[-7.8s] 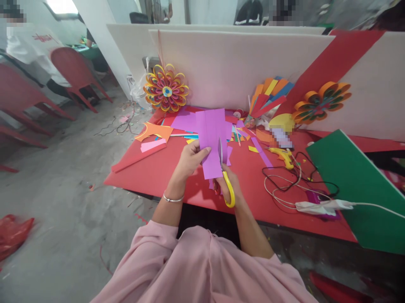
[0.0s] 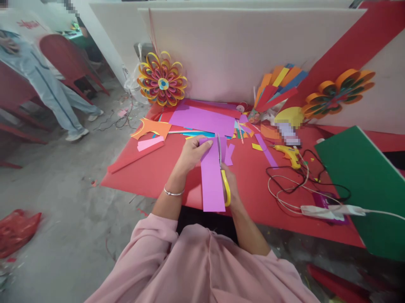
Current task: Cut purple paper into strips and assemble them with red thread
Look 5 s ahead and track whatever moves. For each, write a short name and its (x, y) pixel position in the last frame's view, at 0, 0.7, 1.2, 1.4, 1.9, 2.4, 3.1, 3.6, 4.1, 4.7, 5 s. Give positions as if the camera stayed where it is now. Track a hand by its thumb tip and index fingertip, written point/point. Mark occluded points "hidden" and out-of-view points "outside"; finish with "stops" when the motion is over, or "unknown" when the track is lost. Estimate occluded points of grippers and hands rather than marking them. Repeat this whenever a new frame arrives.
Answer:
yellow-handled scissors: (223, 172) (226, 155) (244, 143) (228, 165) (222, 168) stops
folded purple paper strip: (213, 173) (210, 149) (220, 121) (200, 106) (204, 108) (212, 108) stops
left hand: (214, 142)/(205, 148) (210, 120)/(202, 131) (216, 148)/(211, 153) (206, 133)/(200, 139) (208, 130)/(202, 137) (212, 133)/(206, 140) stops
right hand: (214, 166)/(213, 171) (210, 158)/(217, 149) (226, 142)/(232, 134) (216, 162)/(215, 152) (212, 167)/(208, 156) (212, 165)/(208, 156) stops

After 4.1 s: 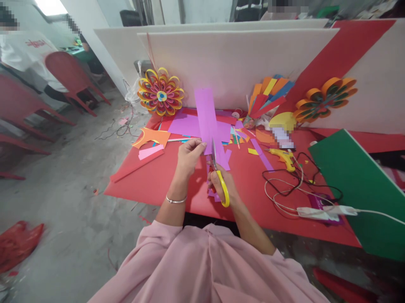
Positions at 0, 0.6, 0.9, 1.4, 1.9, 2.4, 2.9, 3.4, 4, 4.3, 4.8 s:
folded purple paper strip: (206, 121) (207, 121) (207, 121) (207, 121) (207, 122) (208, 122) (209, 122) (208, 122) (210, 122) (213, 128) (212, 128)
left hand: (207, 143)/(202, 151) (207, 143)/(202, 150) (208, 144)/(203, 150) (208, 144)/(203, 150) (209, 144)/(203, 150) (209, 144)/(203, 150) (209, 144)/(203, 150) (209, 144)/(203, 150) (211, 135)/(203, 140) (213, 140)/(205, 146) (213, 141)/(206, 147)

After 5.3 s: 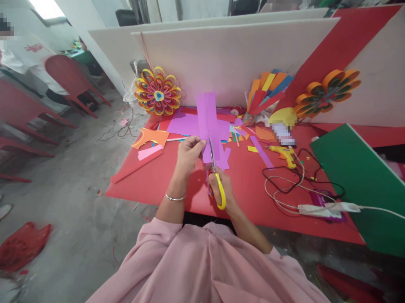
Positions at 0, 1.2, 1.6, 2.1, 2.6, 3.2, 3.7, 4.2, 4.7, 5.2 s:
yellow-handled scissors: (216, 174) (217, 175) (217, 175) (218, 176) (218, 176) (218, 174) (218, 173) (220, 172) (219, 166) (218, 166)
right hand: (208, 174)/(204, 173) (210, 174)/(204, 174) (209, 175)/(206, 179) (210, 176)/(206, 176) (210, 176)/(205, 173) (208, 174)/(206, 170) (209, 174)/(216, 156) (211, 175)/(209, 168) (204, 165)/(206, 164) (205, 168)/(207, 165)

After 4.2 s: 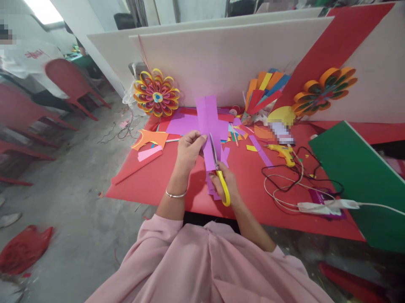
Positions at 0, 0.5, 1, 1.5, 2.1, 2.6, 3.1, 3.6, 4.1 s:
folded purple paper strip: (209, 133) (209, 133) (208, 133) (209, 134) (211, 136) (211, 139) (211, 140) (211, 140) (212, 144)
left hand: (210, 134)/(200, 141) (211, 134)/(200, 142) (210, 134)/(199, 142) (211, 134)/(200, 142) (209, 122)/(202, 130) (210, 126)/(203, 134) (210, 126)/(202, 135) (209, 128)/(202, 135) (212, 130)/(203, 138)
right hand: (209, 174)/(208, 168) (202, 165)/(205, 163) (204, 167)/(206, 165) (205, 166)/(206, 166) stops

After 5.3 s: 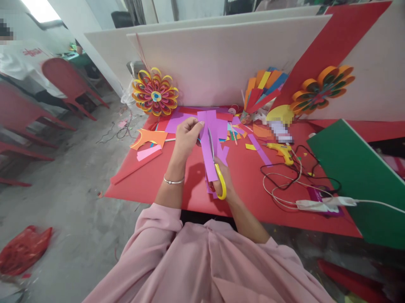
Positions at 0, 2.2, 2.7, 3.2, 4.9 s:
folded purple paper strip: (208, 146) (212, 156) (211, 158) (213, 158) (205, 157)
left hand: (205, 121)/(197, 131) (211, 132)/(202, 142) (211, 132)/(203, 143) (212, 134)/(205, 144) (203, 134)/(197, 144)
right hand: (206, 170)/(206, 165) (209, 158)/(205, 160) unknown

